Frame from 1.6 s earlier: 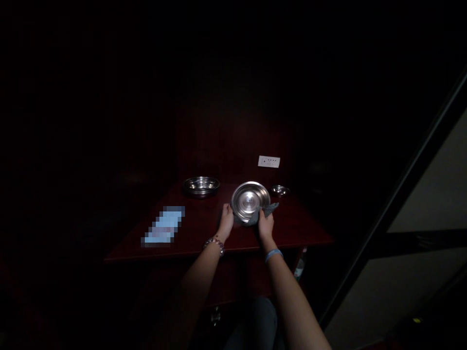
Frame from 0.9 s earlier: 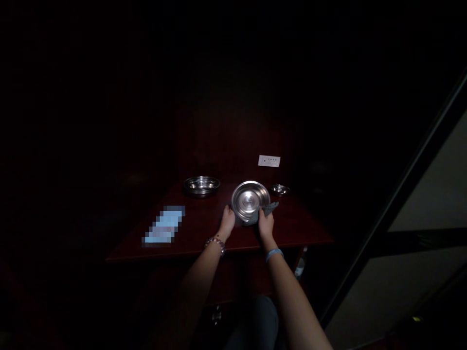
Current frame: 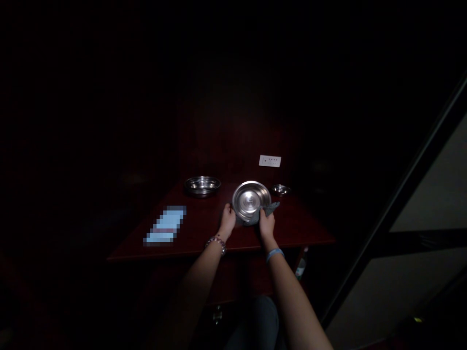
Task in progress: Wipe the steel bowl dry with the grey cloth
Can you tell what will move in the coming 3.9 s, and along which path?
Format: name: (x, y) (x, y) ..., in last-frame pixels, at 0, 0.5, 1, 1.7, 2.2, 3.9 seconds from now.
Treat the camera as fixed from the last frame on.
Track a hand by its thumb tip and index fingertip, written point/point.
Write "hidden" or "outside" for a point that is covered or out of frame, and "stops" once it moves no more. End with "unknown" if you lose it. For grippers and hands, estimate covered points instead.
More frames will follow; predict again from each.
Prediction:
left hand: (236, 206)/(235, 208) (235, 207)/(236, 208) (236, 207)/(236, 208) (233, 206)/(234, 207) (239, 202)/(239, 199) (232, 199)/(241, 200)

